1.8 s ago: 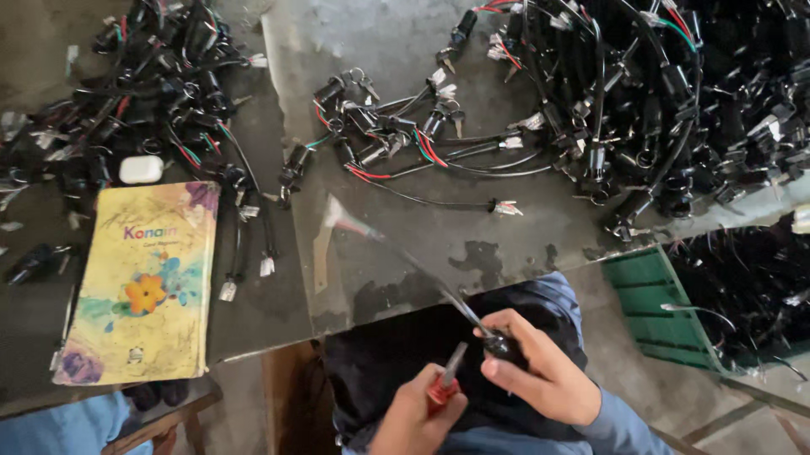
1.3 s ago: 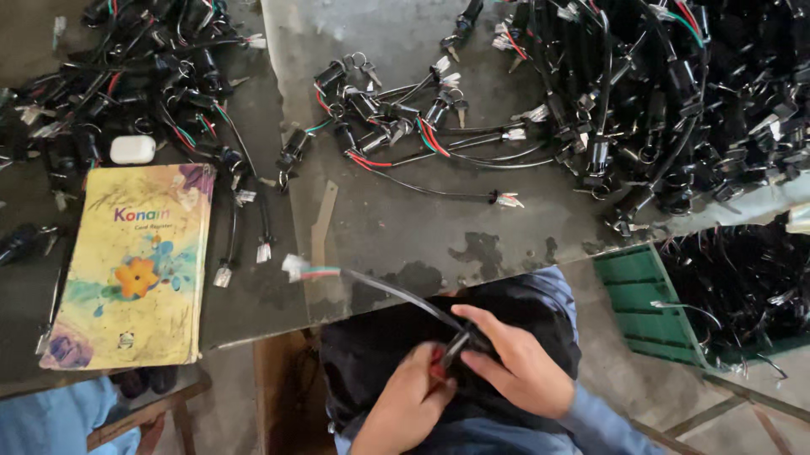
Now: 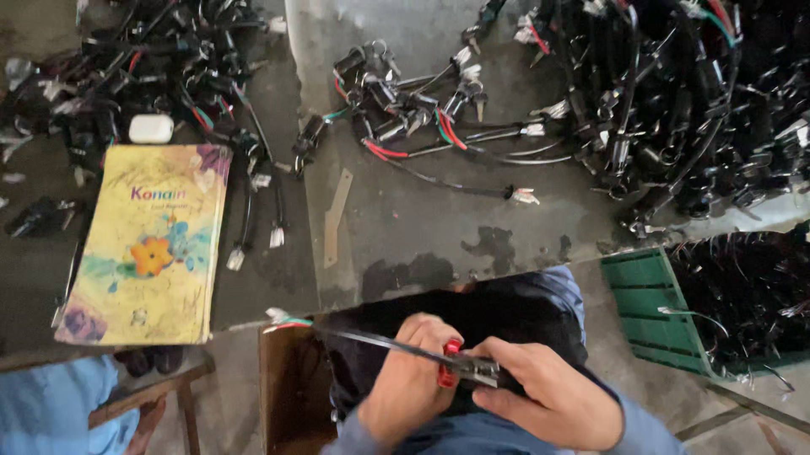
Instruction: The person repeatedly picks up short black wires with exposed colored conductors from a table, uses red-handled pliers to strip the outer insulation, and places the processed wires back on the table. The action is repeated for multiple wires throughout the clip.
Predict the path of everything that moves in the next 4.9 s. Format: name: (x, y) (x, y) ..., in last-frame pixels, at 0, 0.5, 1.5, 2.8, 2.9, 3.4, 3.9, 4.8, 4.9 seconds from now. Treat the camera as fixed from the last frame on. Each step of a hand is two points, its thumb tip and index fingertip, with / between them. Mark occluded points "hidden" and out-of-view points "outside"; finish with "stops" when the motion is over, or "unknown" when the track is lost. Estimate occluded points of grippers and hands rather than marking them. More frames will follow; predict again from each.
red-handled pliers: (456, 364) (413, 319) (397, 251) (405, 243) stops
black key switch with cable: hidden hidden (433, 180) (495, 334) (446, 315) (377, 326) (399, 314) (407, 310) (399, 319)
left hand: (460, 359)/(454, 338) (420, 332)/(402, 315) (411, 303)/(380, 270) (456, 359)/(454, 372) (425, 341)/(437, 361) (370, 340)/(398, 346) (437, 342)/(426, 324) (435, 352)/(427, 327) (449, 356)/(442, 335)
right hand: (481, 392)/(475, 365) (613, 223)/(638, 203) (541, 264)/(533, 246) (515, 317)/(540, 292) (478, 374)/(476, 338) (446, 369)/(437, 338) (448, 360)/(445, 326) (447, 357)/(447, 330) (448, 359)/(452, 341)

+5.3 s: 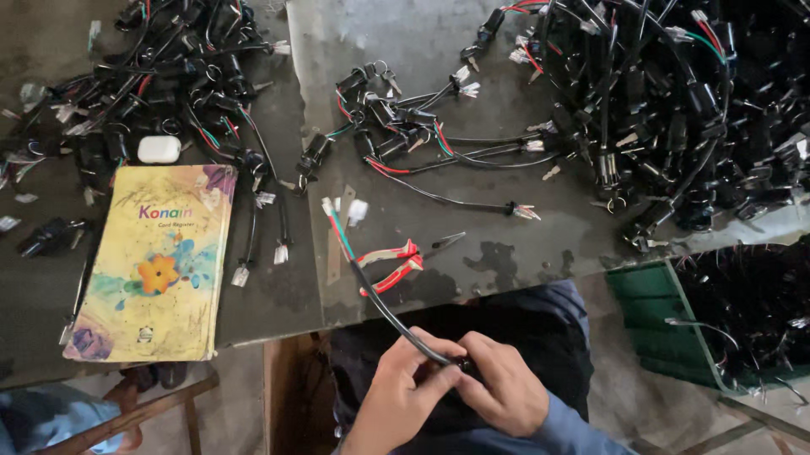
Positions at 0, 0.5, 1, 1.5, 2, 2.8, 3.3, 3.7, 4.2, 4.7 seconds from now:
red-handled pliers: (410, 257) (410, 257) (409, 294) (467, 362) (444, 366) (464, 371) (454, 370) (425, 262) (415, 246) (415, 246)
black key switch with cable: (405, 332) (410, 334) (469, 272) (442, 317) (436, 300) (428, 338) (431, 321) (579, 296) hidden hidden
black key switch with cable: (458, 158) (458, 158) (458, 158) (458, 158) (458, 158) (458, 158) (458, 158) (458, 158) (477, 123) (505, 338)
left hand: (460, 373)/(463, 356) (462, 377)/(462, 372) (412, 317)/(400, 290) (478, 368)/(472, 349) (444, 379)/(432, 362) (472, 374)/(466, 344) (455, 379)/(445, 366) (431, 275)/(419, 239) (476, 128)/(483, 126) (480, 354)/(487, 355)
right hand: (457, 383)/(459, 360) (467, 389)/(462, 379) (486, 337)/(485, 314) (493, 386)/(474, 345) (471, 356)/(466, 329) (488, 398)/(486, 380) (471, 368)/(474, 339) (552, 284)/(572, 269) (441, 401)/(446, 388) (529, 298)/(499, 296)

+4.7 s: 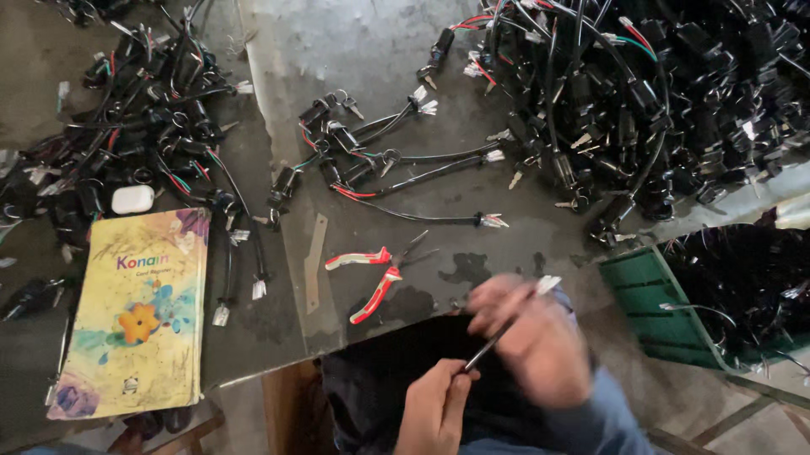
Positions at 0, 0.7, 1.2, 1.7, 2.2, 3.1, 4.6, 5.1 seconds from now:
red-handled pliers: (386, 265) (386, 265) (386, 265) (386, 265) (386, 265) (386, 265) (432, 390) (437, 394)
black key switch with cable: (487, 348) (394, 350) (391, 343) (393, 352) (380, 382) (438, 291) (409, 326) (396, 393)
left hand: (465, 367)/(474, 367) (388, 381)/(417, 386) (404, 368)/(410, 354) (431, 381)/(418, 362) (449, 397)/(442, 368) (404, 298)/(370, 260) (443, 399)/(429, 386) (455, 389)/(441, 367)
right hand: (504, 306)/(478, 307) (447, 396)/(437, 395) (453, 390)/(442, 382) (448, 397)/(443, 363) (447, 404)/(443, 374) (469, 360)/(470, 328) (459, 368)/(456, 333) (481, 437)/(465, 403)

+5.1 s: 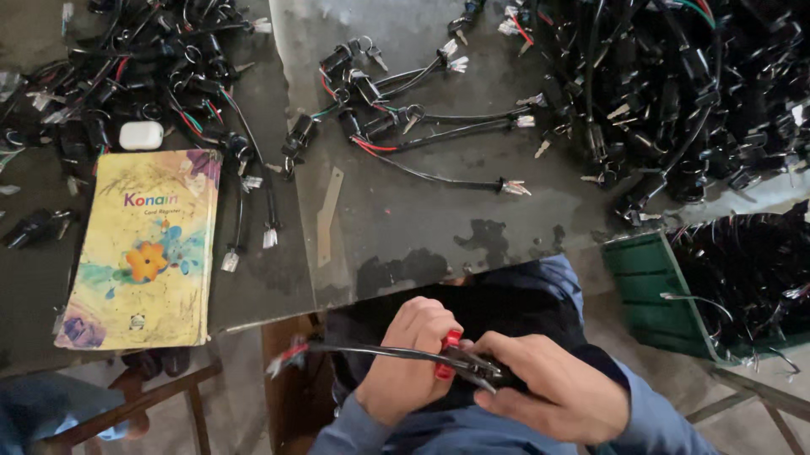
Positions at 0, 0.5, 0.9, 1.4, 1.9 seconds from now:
red-handled pliers: (453, 356) (429, 346) (418, 221) stops
black key switch with cable: (405, 354) (458, 259) hidden hidden hidden
black key switch with cable: (416, 143) (416, 143) (416, 143) (343, 99) (500, 332)
left hand: (464, 354)/(454, 331) (439, 349)/(424, 332) (417, 174)/(413, 148) (362, 162)/(372, 151) (465, 367)/(469, 361)
right hand: (490, 403)/(475, 369) (519, 305)/(519, 292) (484, 304)/(500, 280) (477, 321)/(479, 306) (510, 302)/(494, 306)

